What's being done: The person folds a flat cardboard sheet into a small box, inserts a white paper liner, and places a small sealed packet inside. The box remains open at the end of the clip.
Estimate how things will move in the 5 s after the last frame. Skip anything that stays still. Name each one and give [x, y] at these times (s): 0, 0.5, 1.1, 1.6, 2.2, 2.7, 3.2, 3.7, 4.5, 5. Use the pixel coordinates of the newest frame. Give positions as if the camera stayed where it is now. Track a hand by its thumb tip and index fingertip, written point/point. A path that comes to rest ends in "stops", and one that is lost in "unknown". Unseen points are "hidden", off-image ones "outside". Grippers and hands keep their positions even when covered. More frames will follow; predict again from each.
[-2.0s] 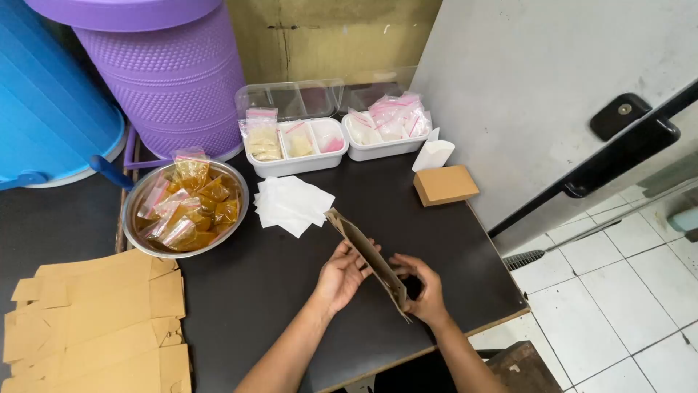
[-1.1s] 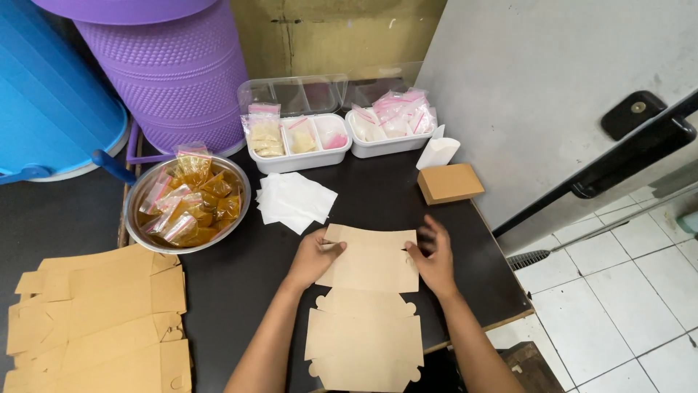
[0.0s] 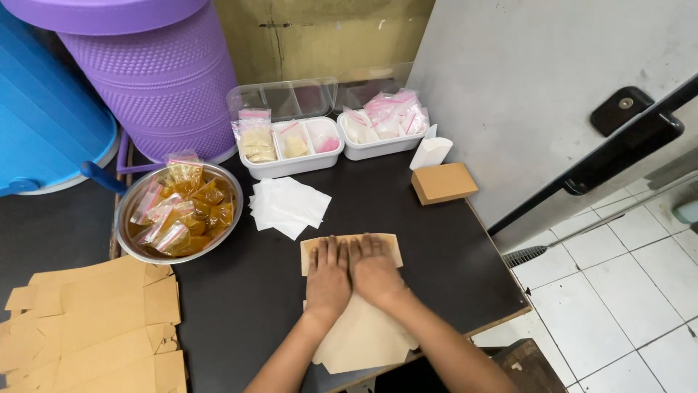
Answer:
flat brown cardboard box blank: [359, 299] [352, 296] [351, 296] [351, 296] [351, 294] [351, 297] [353, 292] [358, 286] [361, 283] [354, 301]
left hand: [342, 268]/[344, 244] [341, 259]/[327, 239] [341, 258]/[334, 238] [339, 259]/[330, 237] [329, 260]/[306, 237] [341, 258]/[327, 233] [319, 242]/[322, 227] [317, 232]/[303, 216] [334, 235]/[329, 229] [335, 236]/[331, 241]
right hand: [359, 266]/[355, 242] [342, 259]/[341, 234] [341, 258]/[340, 235] [339, 259]/[335, 237] [346, 252]/[365, 227] [347, 255]/[364, 228] [393, 247]/[409, 218] [387, 251]/[392, 225] [391, 214]/[385, 211] [377, 232]/[379, 227]

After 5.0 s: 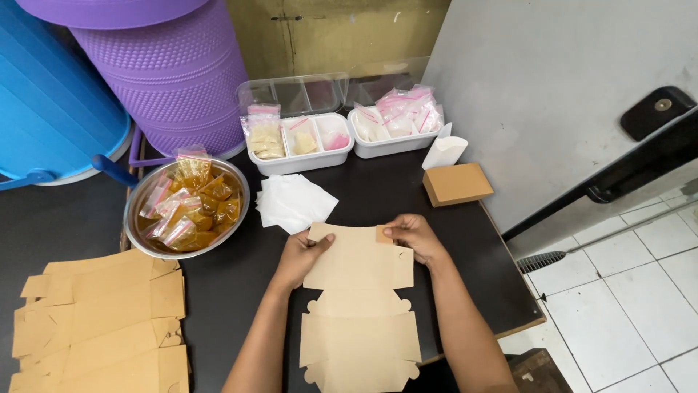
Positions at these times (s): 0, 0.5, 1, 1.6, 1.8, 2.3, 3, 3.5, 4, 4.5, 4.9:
flat brown cardboard box blank: [358, 302] [349, 299] [354, 298] [351, 280] [352, 282] [361, 283] [350, 277] [348, 270] [348, 250] stops
left hand: [339, 236]/[336, 241] [324, 235]/[320, 246] [326, 238]/[322, 250] [311, 220]/[311, 229] [317, 221]/[316, 229] [332, 231]/[328, 233] [316, 222]/[312, 224] [308, 218]/[304, 221] [321, 221]/[318, 223] [313, 220]/[311, 217] [325, 226]/[321, 225]
right hand: [384, 232]/[387, 227] [376, 239]/[384, 238] [377, 227]/[383, 228] [396, 207]/[388, 217] [381, 222]/[375, 220] [379, 223]/[385, 229] [370, 232]/[379, 240] [369, 239]/[376, 242] [372, 228]/[375, 210] [384, 229]/[379, 222] [373, 235]/[378, 233]

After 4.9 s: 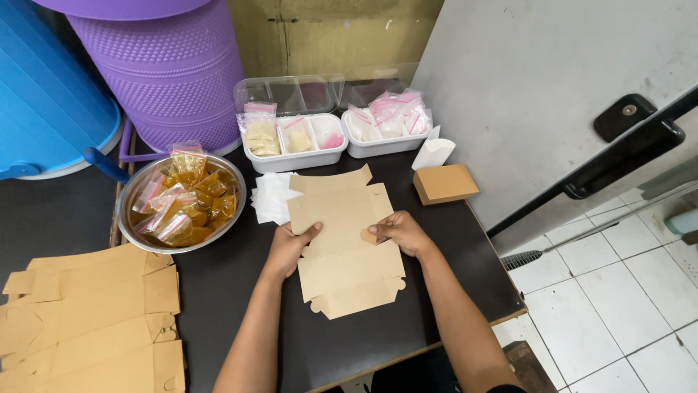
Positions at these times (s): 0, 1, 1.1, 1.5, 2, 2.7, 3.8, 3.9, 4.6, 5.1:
flat brown cardboard box blank: [345, 241] [344, 240] [345, 240] [337, 232] [336, 220] [337, 222] [323, 209] [321, 206] [320, 201] [318, 200]
left hand: [324, 220]/[319, 219] [324, 221]/[320, 221] [325, 221]/[321, 222] [318, 215]/[313, 215] [310, 226]/[307, 224] [327, 225]/[323, 220] [300, 218]/[297, 214] [305, 215]/[300, 213] stops
right hand: [368, 230]/[372, 229] [366, 233]/[372, 235] [367, 229]/[373, 232] [365, 240]/[367, 222] [410, 201]/[381, 204] [364, 234]/[370, 234] [361, 238]/[362, 233] [361, 245]/[362, 216] [410, 213]/[393, 226] [377, 227]/[377, 228]

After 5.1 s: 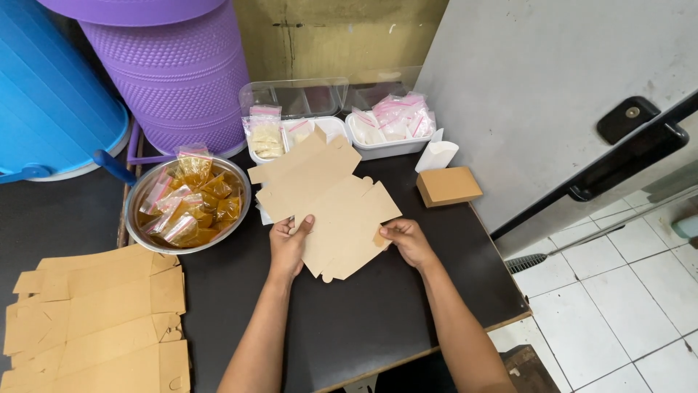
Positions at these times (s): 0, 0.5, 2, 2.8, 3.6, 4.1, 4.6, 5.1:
flat brown cardboard box blank: [323, 202] [319, 199] [357, 228] [331, 207] [325, 211] [324, 211] [332, 222] [343, 235]
left hand: [313, 216]/[308, 210] [304, 220]/[299, 213] [275, 208]/[321, 212] [329, 224]/[312, 212] [319, 221]/[305, 213] [318, 219]/[303, 211] [324, 226]/[311, 217] [338, 242]/[329, 229]
right hand: [381, 229]/[381, 230] [380, 226]/[382, 234] [403, 219]/[400, 202] [383, 236]/[400, 222] [380, 229]/[376, 231] [385, 229]/[380, 234] [404, 211]/[382, 217] [380, 234]/[375, 241]

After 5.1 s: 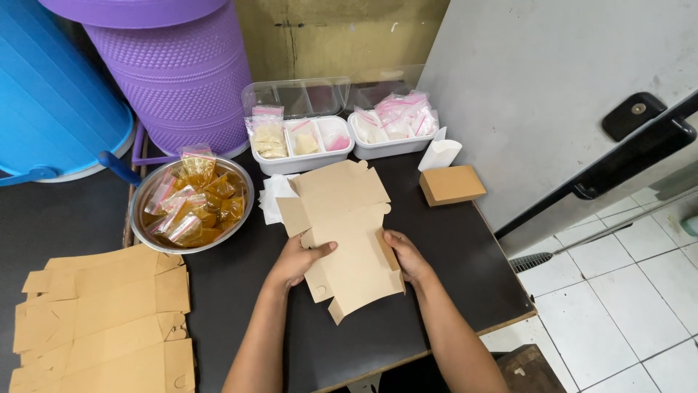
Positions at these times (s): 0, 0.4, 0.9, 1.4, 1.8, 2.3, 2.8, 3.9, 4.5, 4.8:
flat brown cardboard box blank: [345, 235] [340, 236] [332, 229] [325, 223] [353, 245] [352, 247] [348, 243] [364, 290] [358, 280] [355, 274]
left hand: [339, 242]/[331, 229] [334, 241]/[323, 223] [323, 237]/[312, 219] [319, 232]/[308, 220] [345, 250]/[339, 233] [342, 238]/[337, 227] [329, 233]/[327, 227] [345, 243]/[340, 232] [335, 237]/[330, 224] [327, 232]/[321, 220]
right hand: [382, 233]/[377, 241] [373, 236]/[378, 245] [368, 240]/[375, 247] [367, 244]/[375, 247] [394, 223]/[382, 221] [377, 233]/[376, 234] [372, 238]/[376, 238] [383, 238]/[380, 236] [376, 232]/[386, 238] [367, 239]/[379, 244]

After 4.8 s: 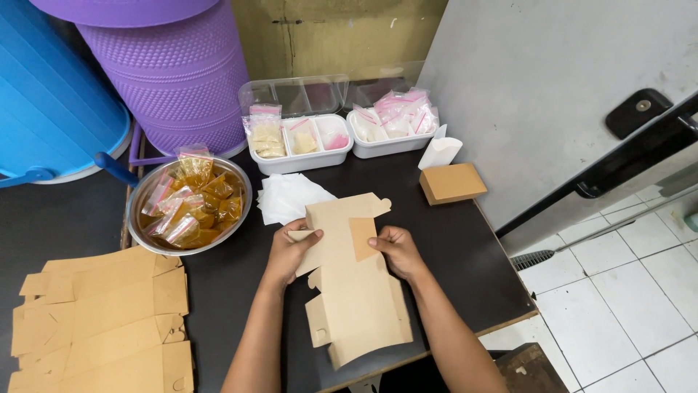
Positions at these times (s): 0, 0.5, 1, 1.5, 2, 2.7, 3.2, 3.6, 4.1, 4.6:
flat brown cardboard box blank: [353, 275] [354, 273] [365, 292] [362, 291] [358, 291] [354, 286] [351, 270] stops
left hand: [324, 233]/[319, 220] [327, 233]/[321, 220] [348, 244]/[344, 233] [343, 246]/[340, 232] [340, 247]/[338, 232] [336, 243]/[333, 229] [324, 231]/[321, 220] [322, 227]/[321, 217] [309, 224]/[308, 216] [314, 225]/[309, 204]
right hand: [366, 240]/[378, 244] [374, 237]/[381, 242] [389, 223]/[383, 222] [386, 219]/[391, 229] [392, 217]/[392, 226] [382, 222]/[385, 232] [376, 237]/[385, 204] [389, 228]/[388, 206] [380, 231]/[383, 219] [388, 222]/[391, 209]

